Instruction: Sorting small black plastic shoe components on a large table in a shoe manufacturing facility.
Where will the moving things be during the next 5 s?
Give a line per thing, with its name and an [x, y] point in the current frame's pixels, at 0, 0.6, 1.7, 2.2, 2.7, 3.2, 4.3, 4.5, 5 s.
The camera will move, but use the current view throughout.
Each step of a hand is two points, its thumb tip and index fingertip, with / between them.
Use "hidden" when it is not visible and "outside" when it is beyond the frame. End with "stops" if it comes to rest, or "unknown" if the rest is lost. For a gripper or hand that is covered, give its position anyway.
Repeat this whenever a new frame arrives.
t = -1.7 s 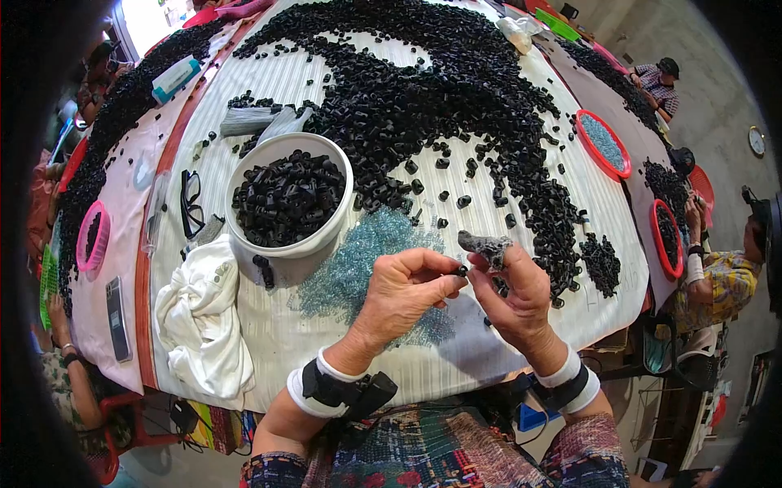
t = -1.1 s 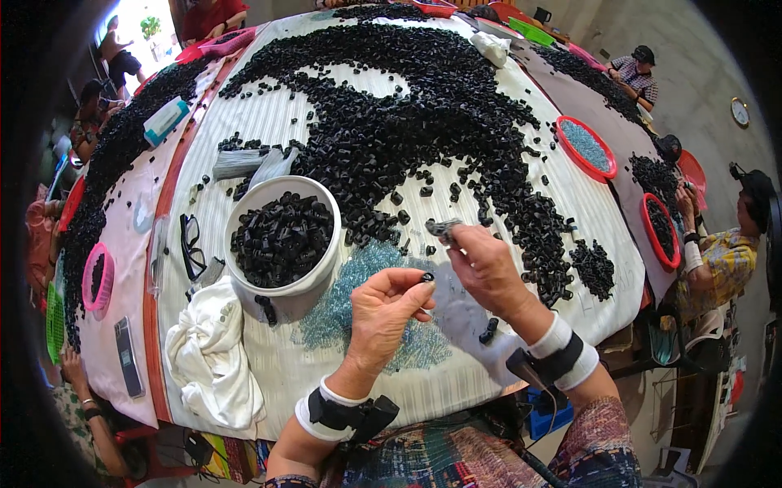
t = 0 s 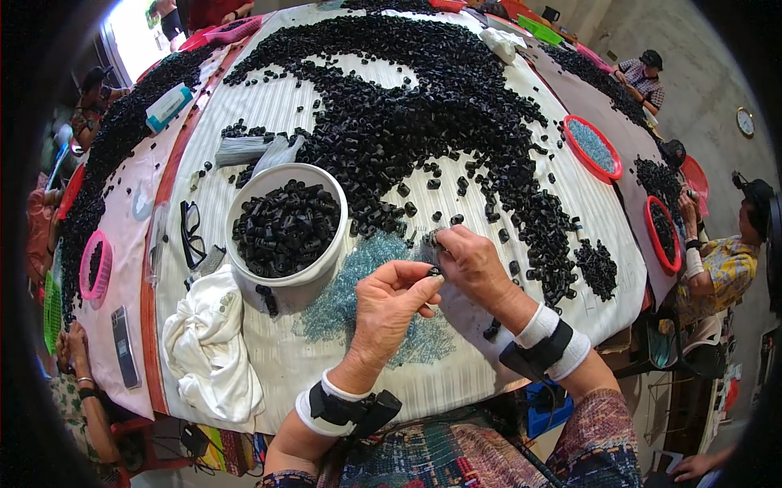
small black plastic cap: [434, 271] [444, 278] [445, 283] [446, 280] [447, 277] [448, 274] hidden hidden hidden
left hand: [434, 278]/[429, 272] [444, 287]/[439, 276] [440, 289]/[442, 282] [438, 288]/[442, 286] [441, 285]/[448, 289] [439, 282]/[444, 278] [416, 265]/[423, 268] [437, 284]/[440, 282] [448, 294]/[451, 293]
right hand: [445, 253]/[444, 246] [465, 262]/[469, 249] [461, 294]/[466, 281] [438, 305]/[454, 286] [444, 299]/[464, 291] [453, 305]/[462, 274] [491, 284]/[485, 268] [484, 285]/[483, 261] [467, 309]/[469, 287]

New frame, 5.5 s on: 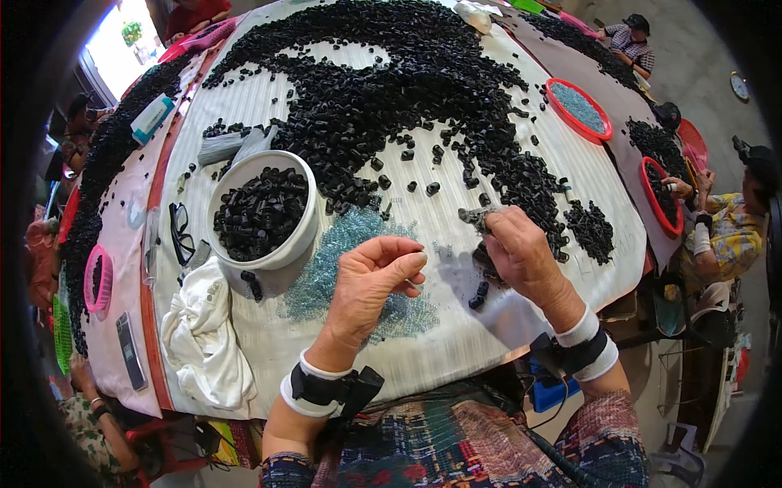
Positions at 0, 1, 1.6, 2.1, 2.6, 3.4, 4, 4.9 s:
small black plastic cap: hidden [437, 269] [422, 249] [429, 252] [428, 248] [427, 249] [404, 232] [398, 229]
left hand: [416, 258]/[416, 248] [426, 270]/[429, 261] [414, 255]/[419, 245] [420, 258]/[424, 247] [421, 256]/[425, 246] [423, 259]/[424, 246] [402, 242]/[402, 231] [397, 238]/[396, 227]
right hand: [492, 237]/[488, 223] [454, 274]/[445, 254] [451, 254]/[450, 240] [443, 243]/[449, 209] [437, 240]/[441, 205] [439, 250]/[442, 233] [461, 233]/[458, 218] [427, 252]/[426, 245]

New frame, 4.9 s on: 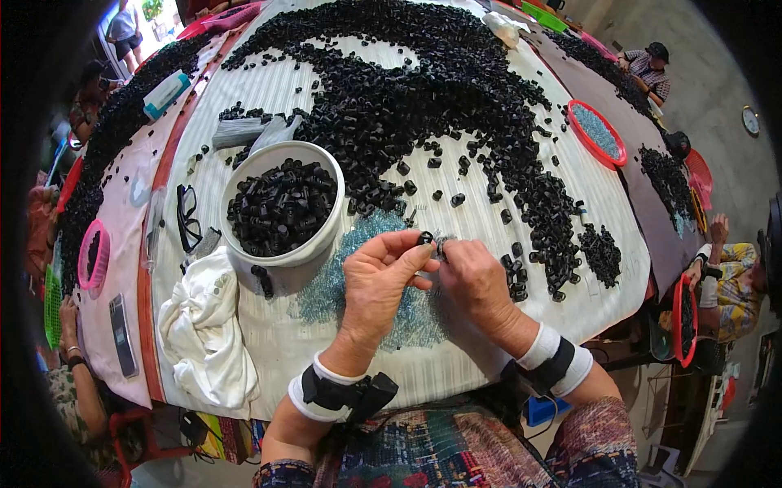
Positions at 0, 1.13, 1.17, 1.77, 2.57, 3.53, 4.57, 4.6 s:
small black plastic cap: [425, 238] [445, 256] [445, 256] [444, 259] [437, 258] [449, 269] hidden hidden
left hand: [424, 247]/[422, 235] [442, 265]/[441, 254] [442, 266]/[441, 254] [443, 267]/[442, 259] [431, 263]/[436, 261] [436, 262]/[443, 264] [433, 252]/[450, 261] [435, 255]/[451, 266]
right hand: [447, 262]/[447, 255] [458, 252]/[467, 238] [458, 252]/[467, 239] [460, 260]/[467, 248] [448, 274]/[466, 251] [447, 277]/[467, 267] [456, 267]/[478, 263] [452, 272]/[474, 267]

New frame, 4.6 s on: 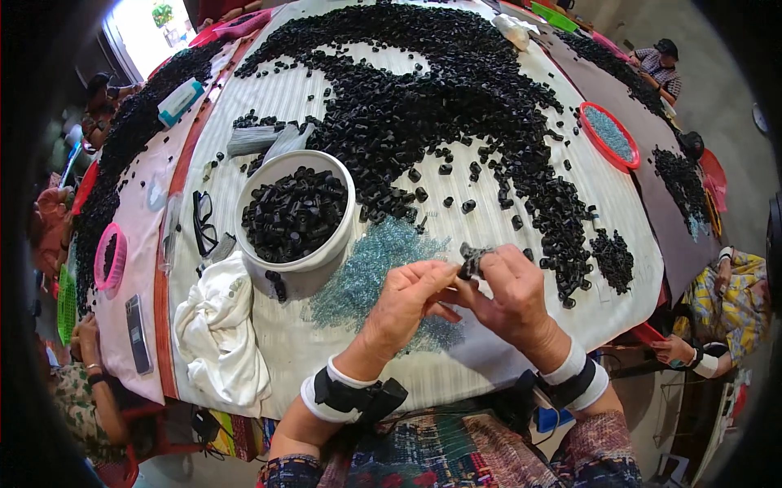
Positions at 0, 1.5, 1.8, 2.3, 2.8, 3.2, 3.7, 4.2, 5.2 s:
left hand: [445, 262]/[461, 272] [449, 265]/[469, 272] [456, 279]/[470, 279] [456, 278]/[466, 278] [441, 272]/[446, 268] [447, 278]/[450, 263] [446, 283]/[451, 269] [448, 285]/[449, 272] [459, 288]/[461, 277]
right hand: [462, 278]/[484, 274] [504, 221]/[509, 213] [553, 256]/[553, 247] [512, 258]/[509, 238] [517, 304]/[522, 296] [531, 313]/[533, 303] [517, 333]/[517, 318] [486, 376]/[485, 363] [504, 217]/[505, 191]

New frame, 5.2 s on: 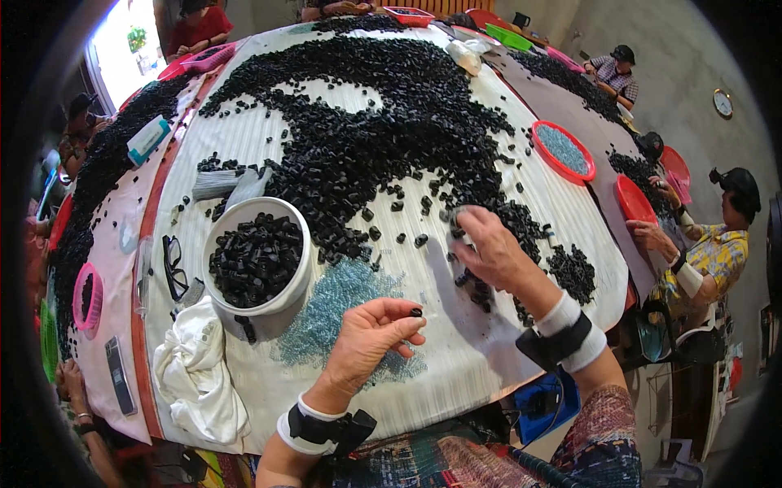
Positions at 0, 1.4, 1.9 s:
small black plastic cap: [415, 312] [384, 286] [378, 284]
left hand: [416, 321]/[418, 309] [383, 294]/[383, 284] [379, 290]/[378, 280]
right hand: [457, 247]/[456, 222] [456, 334]/[454, 312] [443, 313]/[436, 293]

